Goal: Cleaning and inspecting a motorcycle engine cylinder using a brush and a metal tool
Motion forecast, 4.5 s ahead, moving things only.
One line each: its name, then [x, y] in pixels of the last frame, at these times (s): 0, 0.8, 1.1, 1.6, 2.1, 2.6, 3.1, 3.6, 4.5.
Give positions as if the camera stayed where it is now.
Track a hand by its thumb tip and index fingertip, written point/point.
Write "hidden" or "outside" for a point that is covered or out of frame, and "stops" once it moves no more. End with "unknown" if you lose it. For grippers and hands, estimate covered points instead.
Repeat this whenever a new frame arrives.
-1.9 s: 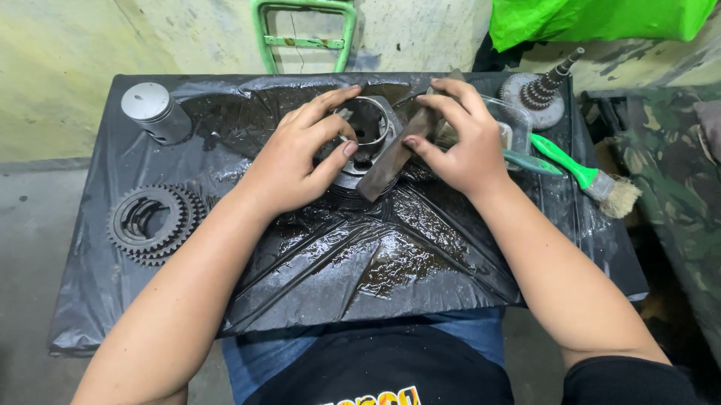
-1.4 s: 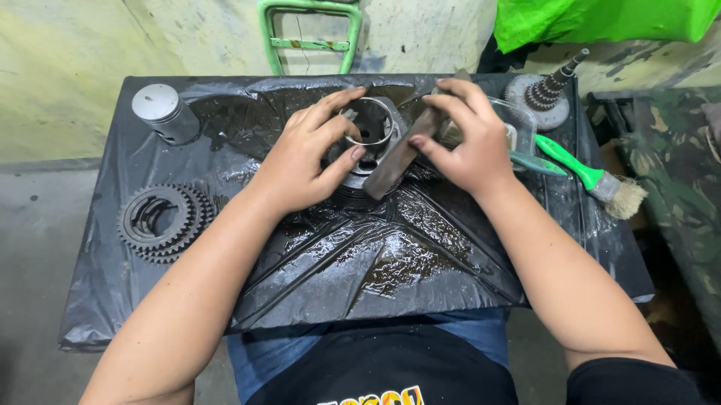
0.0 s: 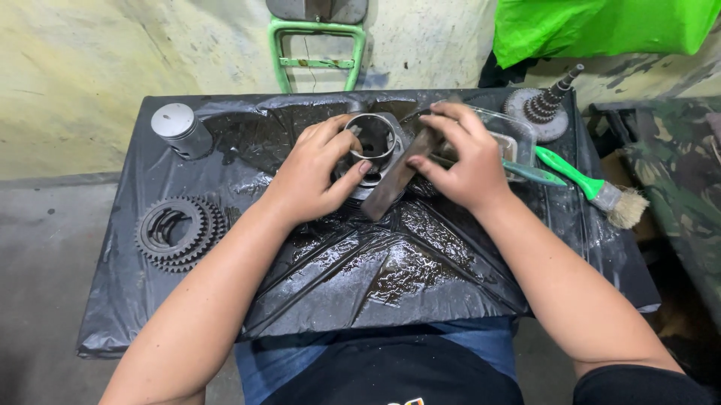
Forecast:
flat metal file: [406, 166] [391, 187] [415, 158] [411, 169] [401, 185] [390, 200] [395, 191] [412, 170] [426, 183]
right hand: [408, 158]/[422, 121] [389, 181]/[400, 140] [417, 152]/[431, 118] [417, 155]/[427, 122] [403, 171]/[413, 138] [390, 180]/[406, 149] [396, 172]/[414, 144] [415, 152]/[435, 133] [465, 138]/[431, 139]

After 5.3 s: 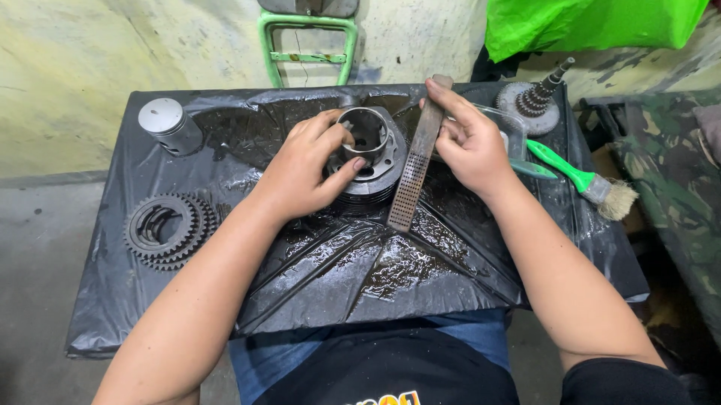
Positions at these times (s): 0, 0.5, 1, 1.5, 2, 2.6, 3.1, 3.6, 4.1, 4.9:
flat metal file: [419, 154] [414, 170] [414, 160] [412, 158] [399, 165] [388, 164] [388, 166] [386, 166] [402, 151] [387, 169]
left hand: [361, 163]/[349, 149] [361, 164]/[350, 149] [360, 163]/[351, 148] [361, 165]/[350, 150] [353, 163]/[351, 117] [334, 153]/[348, 112] [348, 177]/[363, 118] [353, 177]/[366, 129] [351, 171]/[366, 130] [351, 170]/[366, 129]
right hand: [444, 134]/[431, 90] [421, 153]/[410, 133] [425, 149]/[414, 133] [426, 145]/[416, 125] [412, 154]/[409, 138] [407, 147]/[399, 123] [399, 162]/[397, 132] [393, 162]/[403, 125] [410, 153]/[419, 129] [392, 162]/[395, 131]

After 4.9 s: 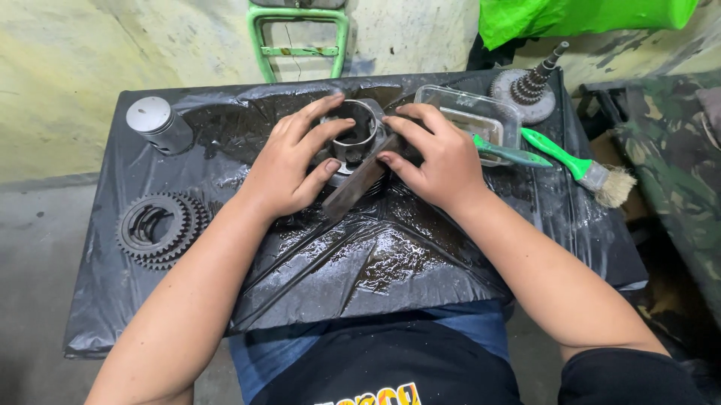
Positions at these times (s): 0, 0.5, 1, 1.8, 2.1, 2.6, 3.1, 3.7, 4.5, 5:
flat metal file: [377, 161] [389, 148] [386, 150] [387, 149] [387, 149] [383, 152] [394, 140] [391, 148] [395, 145] [396, 143]
right hand: [381, 153]/[384, 122] [392, 139]/[395, 113] [368, 191]/[382, 119] [376, 187]/[377, 115] [375, 211]/[377, 114] [371, 215]/[376, 128] [379, 198]/[382, 110] [385, 209]/[377, 116] [387, 191]/[380, 120] [387, 193]/[386, 117]

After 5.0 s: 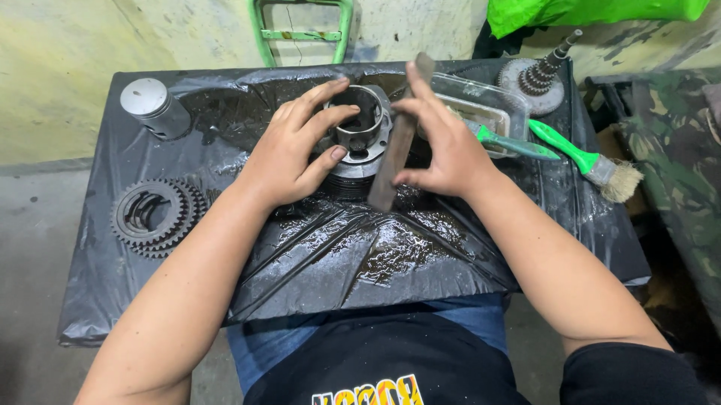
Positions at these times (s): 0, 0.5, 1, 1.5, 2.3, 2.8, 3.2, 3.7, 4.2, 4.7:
flat metal file: [402, 133] [408, 120] [410, 116] [400, 127] [407, 120] [405, 125] [408, 125] [402, 139] [398, 138] [397, 134]
right hand: [392, 184]/[392, 105] [388, 159]/[404, 90] [386, 157]/[407, 91] [389, 159]/[394, 87] [390, 150]/[406, 93] [388, 161]/[397, 90] [383, 160]/[407, 85] [388, 175]/[401, 108] [373, 176]/[401, 111] [376, 168]/[402, 106]

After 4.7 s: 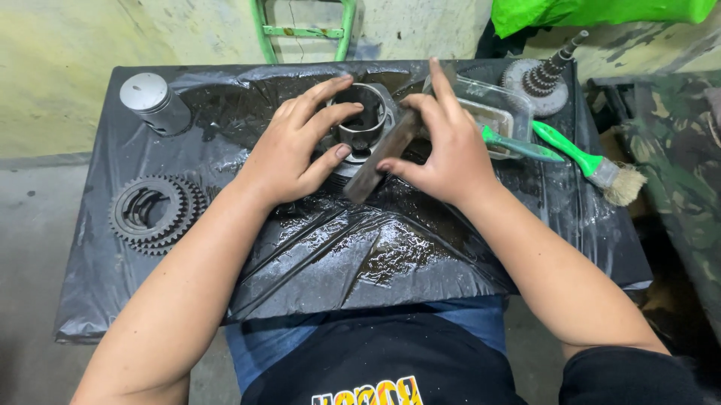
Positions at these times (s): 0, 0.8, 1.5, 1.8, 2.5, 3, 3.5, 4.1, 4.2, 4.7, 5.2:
flat metal file: [400, 133] [398, 134] [411, 121] [401, 133] [397, 136] [398, 136] [411, 124] [405, 129] [393, 141] [410, 124] [416, 120]
right hand: [378, 167]/[405, 105] [380, 163]/[398, 97] [392, 145]/[412, 87] [383, 159]/[399, 97] [380, 165]/[393, 102] [382, 161]/[395, 100] [399, 142]/[411, 90] [393, 148]/[403, 95] [378, 168]/[389, 106] [400, 136]/[412, 89] [403, 136]/[416, 81]

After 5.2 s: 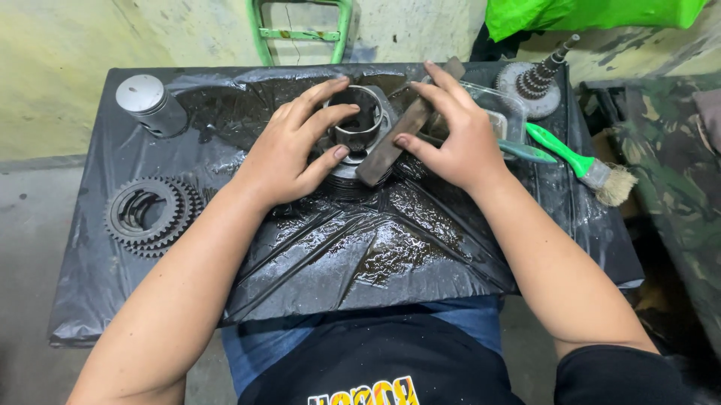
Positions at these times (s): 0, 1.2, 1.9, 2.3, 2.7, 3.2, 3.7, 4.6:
flat metal file: [411, 123] [413, 130] [437, 54] [393, 57] [381, 80] [376, 87] stops
right hand: [398, 138]/[411, 84] [451, 119]/[417, 82] [441, 100]/[435, 100] [434, 108]/[426, 88] [425, 114]/[410, 96] [419, 118]/[406, 91] [412, 124]/[403, 95] [413, 125]/[405, 99]

